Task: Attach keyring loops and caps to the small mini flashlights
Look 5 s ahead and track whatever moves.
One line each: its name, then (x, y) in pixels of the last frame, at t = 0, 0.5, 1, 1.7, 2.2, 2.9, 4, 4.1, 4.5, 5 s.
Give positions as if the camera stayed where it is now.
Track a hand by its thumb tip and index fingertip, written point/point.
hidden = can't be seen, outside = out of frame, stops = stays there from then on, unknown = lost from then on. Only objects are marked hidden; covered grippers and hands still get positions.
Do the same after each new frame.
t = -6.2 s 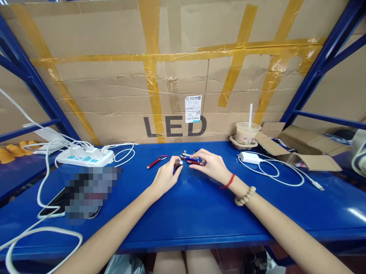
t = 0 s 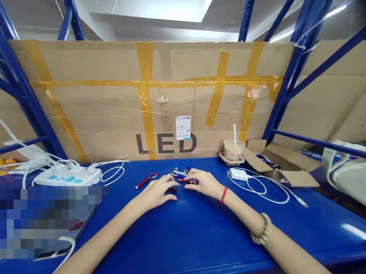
black mini flashlight: (172, 190) (172, 187) (178, 190) (181, 194) (183, 188) (188, 192) (183, 187) (183, 187) (183, 193) (182, 194)
small silver flashlight end cap: hidden hidden (184, 189) (187, 193) (189, 188) (197, 191) (189, 186) (188, 187) (188, 194) (188, 194)
left hand: (178, 197)/(181, 186) (172, 187)/(175, 189) (176, 191)/(180, 190) (177, 194)/(184, 191) (177, 191)/(183, 188) (172, 197)/(176, 192) (174, 188)/(180, 184) (174, 188)/(180, 185) (175, 194)/(181, 193) (176, 195)/(179, 196)
right hand: (185, 187)/(183, 182) (186, 188)/(185, 190) (180, 187)/(180, 188) (179, 191)/(183, 196) (181, 190)/(181, 192) (174, 195)/(183, 201) (177, 186)/(182, 187) (178, 188)/(180, 185) (180, 192)/(184, 198) (175, 193)/(186, 196)

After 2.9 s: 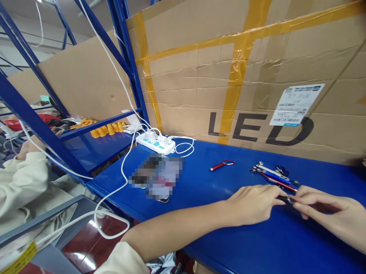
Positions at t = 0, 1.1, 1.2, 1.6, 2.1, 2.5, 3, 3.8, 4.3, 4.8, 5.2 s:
black mini flashlight: (283, 199) (273, 188) (274, 189) (273, 196) (274, 198) (269, 189) (273, 187) (258, 178) (260, 180) (256, 180) (254, 178)
small silver flashlight end cap: (290, 200) (273, 189) (273, 189) (272, 198) (272, 198) (266, 188) (271, 186) (255, 176) (257, 177) (254, 178) (252, 175)
black carabiner keyring clip: hidden hidden hidden hidden hidden hidden hidden (300, 177) (297, 187) (288, 190) (293, 187)
left hand: (282, 203)/(287, 198) (286, 192)/(293, 190) (285, 192)/(293, 190) (290, 201)/(299, 204) (295, 204)/(297, 207) (288, 194)/(295, 193) (285, 193)/(291, 189) (278, 183)/(281, 188) (287, 185)/(291, 188) (286, 185)/(290, 189) (284, 182)/(287, 186)
right hand: (289, 203)/(299, 215) (302, 194)/(302, 196) (306, 198)/(301, 192) (310, 205)/(312, 215) (306, 204)/(319, 215) (303, 193)/(301, 201) (296, 176)/(285, 169) (308, 179)/(302, 179) (302, 191)/(294, 188) (295, 196)/(276, 187) (299, 185)/(298, 202)

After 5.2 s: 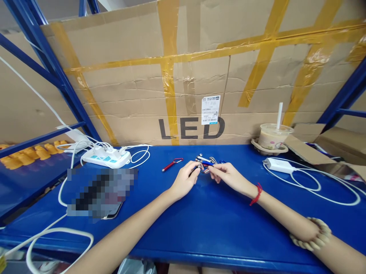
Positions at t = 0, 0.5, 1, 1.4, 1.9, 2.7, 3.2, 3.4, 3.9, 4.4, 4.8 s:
black mini flashlight: (194, 170) (195, 172) (197, 172) (196, 171) (198, 172) (199, 171) (199, 168) (197, 168) (202, 175) stops
small silver flashlight end cap: (200, 167) (200, 169) (203, 170) (201, 169) (203, 171) (203, 168) (204, 171) (205, 172) (206, 175) (207, 178) (209, 177)
black carabiner keyring clip: (206, 170) (203, 175) (207, 171) (204, 172) (206, 173) (206, 167) (204, 166) (202, 168) (207, 178) (211, 185) (210, 183)
left hand: (200, 168)/(204, 170) (201, 171)/(205, 174) (204, 171)/(206, 175) (202, 170)/(204, 174) (204, 172)/(205, 174) (205, 170)/(206, 174) (205, 168)/(206, 173) (202, 167)/(203, 171) (204, 175)/(205, 183) (205, 181)/(206, 182) (207, 178)/(208, 177)
right hand: (207, 168)/(211, 179) (204, 175)/(198, 168) (208, 168)/(205, 167) (205, 175)/(201, 174) (205, 178)/(207, 182) (213, 166)/(205, 162) (210, 169)/(203, 162) (208, 170)/(201, 160) (209, 175)/(208, 174) (207, 177)/(208, 178) (208, 175)/(214, 180)

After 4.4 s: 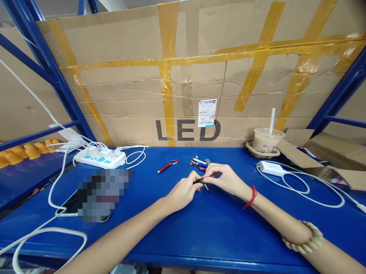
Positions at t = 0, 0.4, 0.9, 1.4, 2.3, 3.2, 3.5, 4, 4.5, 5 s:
black carabiner keyring clip: (206, 187) (205, 185) (198, 179) (200, 180) (202, 184) (200, 187) (200, 185) (201, 182) (201, 179) (201, 184)
left hand: (200, 183)/(201, 184) (202, 180)/(203, 179) (197, 175)/(202, 176) (197, 176)/(202, 180) (199, 180)/(205, 174) (199, 183)/(200, 189) (201, 184)/(200, 188) (200, 178)/(204, 178) (198, 174)/(201, 180) (199, 178)/(202, 179)
right hand: (202, 179)/(203, 181) (203, 177)/(209, 182) (200, 174)/(202, 174) (204, 176)/(202, 174) (203, 175)/(206, 178) (205, 181)/(208, 185) (205, 182)/(210, 186) (203, 175)/(211, 182) (204, 176)/(200, 173) (206, 177)/(205, 181)

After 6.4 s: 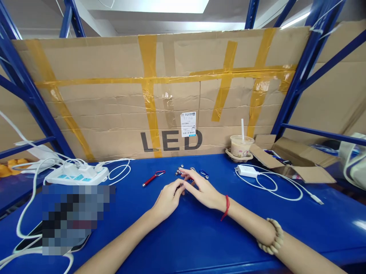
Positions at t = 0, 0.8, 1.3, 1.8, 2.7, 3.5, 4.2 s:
black mini flashlight: hidden (184, 196) (190, 189) (185, 184) (183, 187) stops
left hand: (184, 185)/(188, 188) (183, 187)/(182, 183) (183, 185)/(181, 180) (182, 181)/(182, 185) (170, 173)/(176, 177) stops
right hand: (185, 183)/(179, 170) (179, 186)/(188, 202) (178, 189)/(182, 198) (181, 182)/(183, 192) (180, 185)/(180, 193) stops

